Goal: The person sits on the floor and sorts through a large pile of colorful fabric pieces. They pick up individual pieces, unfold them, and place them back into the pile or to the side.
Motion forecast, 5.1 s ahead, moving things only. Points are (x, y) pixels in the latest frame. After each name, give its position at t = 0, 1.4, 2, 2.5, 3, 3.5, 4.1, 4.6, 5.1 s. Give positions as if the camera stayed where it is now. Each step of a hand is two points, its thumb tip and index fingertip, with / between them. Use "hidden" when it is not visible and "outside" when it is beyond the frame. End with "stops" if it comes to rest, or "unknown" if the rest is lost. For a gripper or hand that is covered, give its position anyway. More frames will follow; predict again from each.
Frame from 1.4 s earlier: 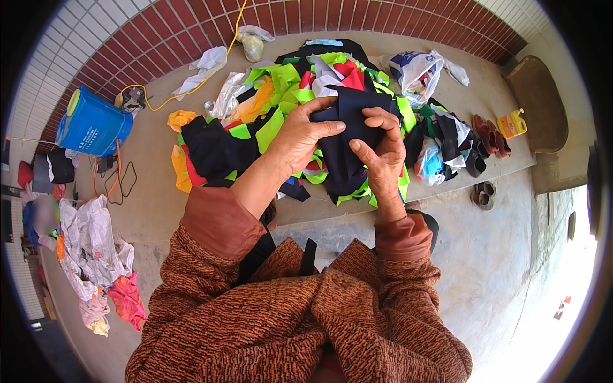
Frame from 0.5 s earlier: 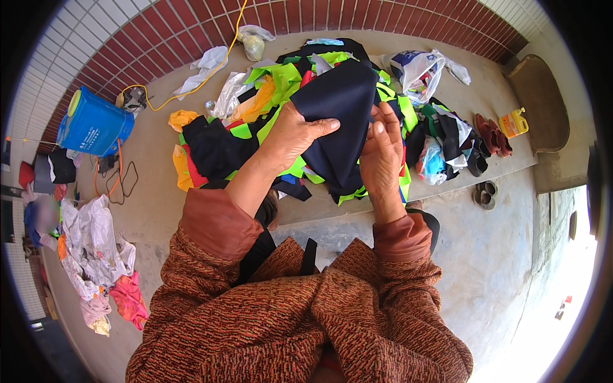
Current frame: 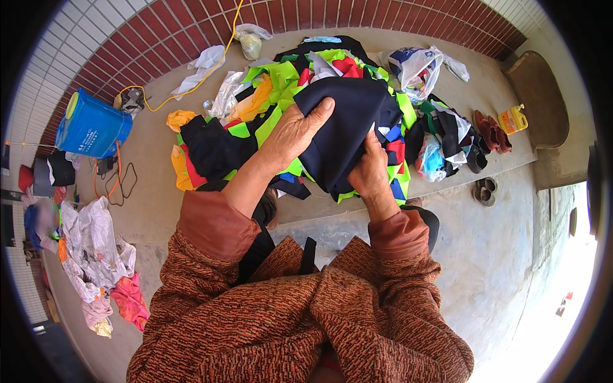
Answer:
navy fabric piece: (343, 129) (297, 97) (302, 102) (337, 130) (343, 154) (338, 132) (228, 114) (209, 141) (210, 148)
left hand: (337, 102)/(336, 103) (201, 64)/(209, 62) (196, 63)/(205, 61) (307, 85)/(314, 81) (351, 118)/(353, 124) (329, 106)/(326, 99) (215, 81)/(208, 80) (168, 122)/(165, 123) (202, 86)/(201, 79)
right hand: (369, 122)/(347, 112) (435, 123)/(418, 106) (427, 115)/(413, 111) (390, 116)/(370, 127) (353, 126)/(348, 137) (353, 148)/(372, 127) (395, 177)/(399, 168) (390, 176)/(397, 167) (380, 183)/(386, 174)

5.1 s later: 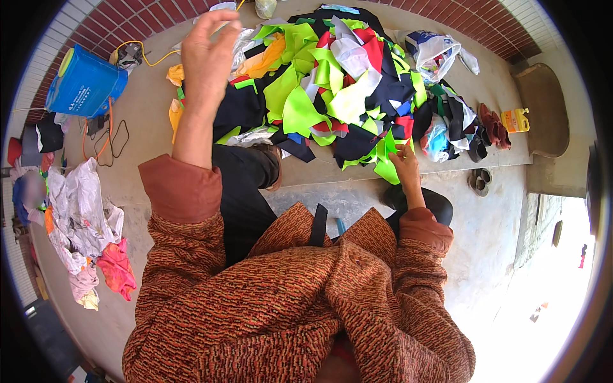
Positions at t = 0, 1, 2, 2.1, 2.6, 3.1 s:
small triangular neon green fabric piece: (350, 101) (357, 92) (390, 82) (389, 81) (392, 102) (382, 84)
left hand: (234, 25)/(232, 18) (273, 23)/(280, 18) (349, 39)/(349, 39) (364, 55)/(361, 55) (395, 90)/(385, 106) (382, 70)/(384, 61)
right hand: (390, 154)/(396, 147) (331, 120)/(341, 97) (424, 80)/(415, 79) (429, 84)/(419, 79) (439, 110)/(429, 102) (389, 117)/(393, 106)

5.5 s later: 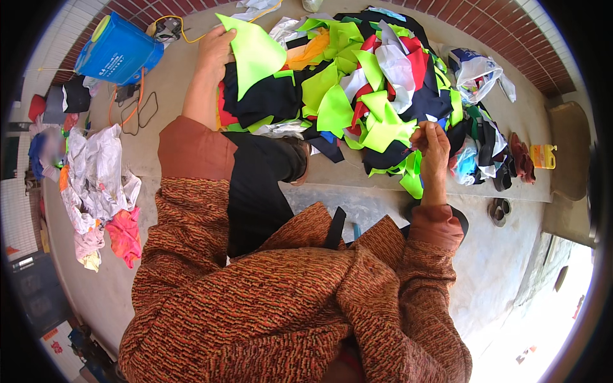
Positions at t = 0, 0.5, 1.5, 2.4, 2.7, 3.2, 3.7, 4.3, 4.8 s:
small triangular neon green fabric piece: (255, 53) (259, 93) stops
long neon green fabric strip: (385, 126) (385, 126) (384, 112) (454, 148) (458, 163) (475, 146) (429, 97) (435, 99) (438, 111)
left hand: (235, 31)/(240, 29) (226, 29)/(223, 27) (320, 13)/(322, 10) (442, 89)/(431, 92) (430, 137)/(443, 131) (422, 135)/(424, 129) (428, 60)/(434, 58) (427, 78)/(430, 71) (435, 101)/(433, 95)
right hand: (431, 123)/(420, 124) (407, 133)/(409, 129) (399, 108)/(395, 112) (459, 123)/(443, 106) (477, 145)/(449, 124) (523, 160)/(506, 139) (456, 118)/(441, 105) (424, 116)/(432, 99) (426, 121)/(437, 94)

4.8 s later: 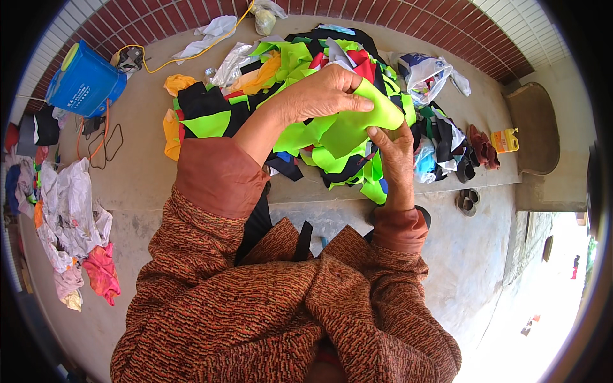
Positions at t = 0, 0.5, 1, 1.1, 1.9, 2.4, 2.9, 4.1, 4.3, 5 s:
long neon green fabric strip: (362, 117) (356, 120) (342, 123) (324, 110) (214, 108) (185, 66) (203, 112) (217, 117) stops
left hand: (375, 109)/(375, 103) (369, 99)/(363, 76) (353, 104)/(350, 93) (332, 77)/(329, 66) (181, 68)/(182, 67) (160, 42)/(158, 35) (169, 96)/(170, 97) (235, 50)/(240, 43) (292, 65)/(297, 59) (325, 74)/(328, 70)
right hand: (370, 129)/(380, 102) (377, 121)/(379, 103) (377, 127)/(381, 107) (394, 141)/(398, 123) (392, 168)/(395, 158) (386, 167)/(389, 158) (386, 167)/(389, 156) (362, 165)/(362, 159) (355, 155)/(359, 151) (341, 142)/(343, 143)

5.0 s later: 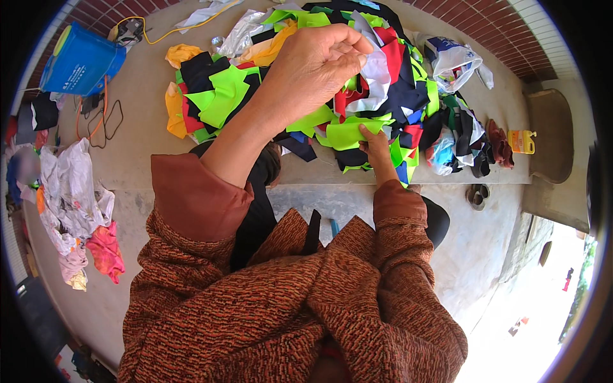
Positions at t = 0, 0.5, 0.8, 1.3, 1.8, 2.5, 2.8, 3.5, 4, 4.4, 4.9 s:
large neon green fabric piece: (352, 132) (427, 121) (451, 139) (451, 137) (397, 144) (392, 137) (372, 155) (194, 213) outside (95, 67) (124, 39)
left hand: (364, 61)/(366, 54) (383, 98)/(362, 94) (404, 117)/(402, 128) (417, 155)/(427, 130) (402, 128)/(399, 120) (384, 122)/(391, 97) (377, 121)/(381, 98) (151, 145)/(156, 134) (446, 244)/(460, 223) (76, 94)/(81, 94) (125, 32)/(138, 28)
right hand: (361, 125)/(362, 126) (450, 141)/(436, 112) (453, 145)/(452, 119) (448, 128)/(450, 118) (455, 126)/(451, 125) (412, 123)/(397, 112) (409, 130)/(398, 114) (426, 154)/(418, 138) (375, 156)/(373, 152) (368, 155)/(367, 148) (369, 153)/(367, 147)

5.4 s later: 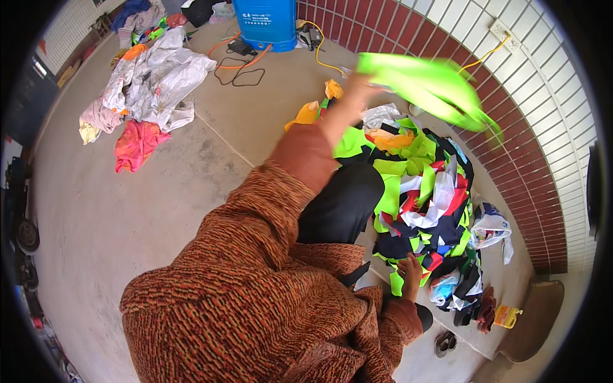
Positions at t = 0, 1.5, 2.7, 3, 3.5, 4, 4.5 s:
large neon green fabric piece: (426, 84) (322, 136) (354, 134) stops
curved neon green fabric piece: (394, 200) (394, 200) (394, 200) (394, 200) (403, 191) (412, 181) (482, 258)
left hand: (362, 91)/(368, 88) (317, 123)/(319, 120) (448, 140)/(448, 135) (439, 149)/(437, 143) (433, 153)/(436, 149) (445, 170)/(448, 169) (451, 224)/(448, 223)
right hand: (410, 259)/(409, 254) (418, 263)/(416, 259) (402, 254)/(401, 250) (390, 229)/(394, 223) (391, 193)/(399, 174) (408, 189)/(411, 189) (466, 250)/(467, 243)

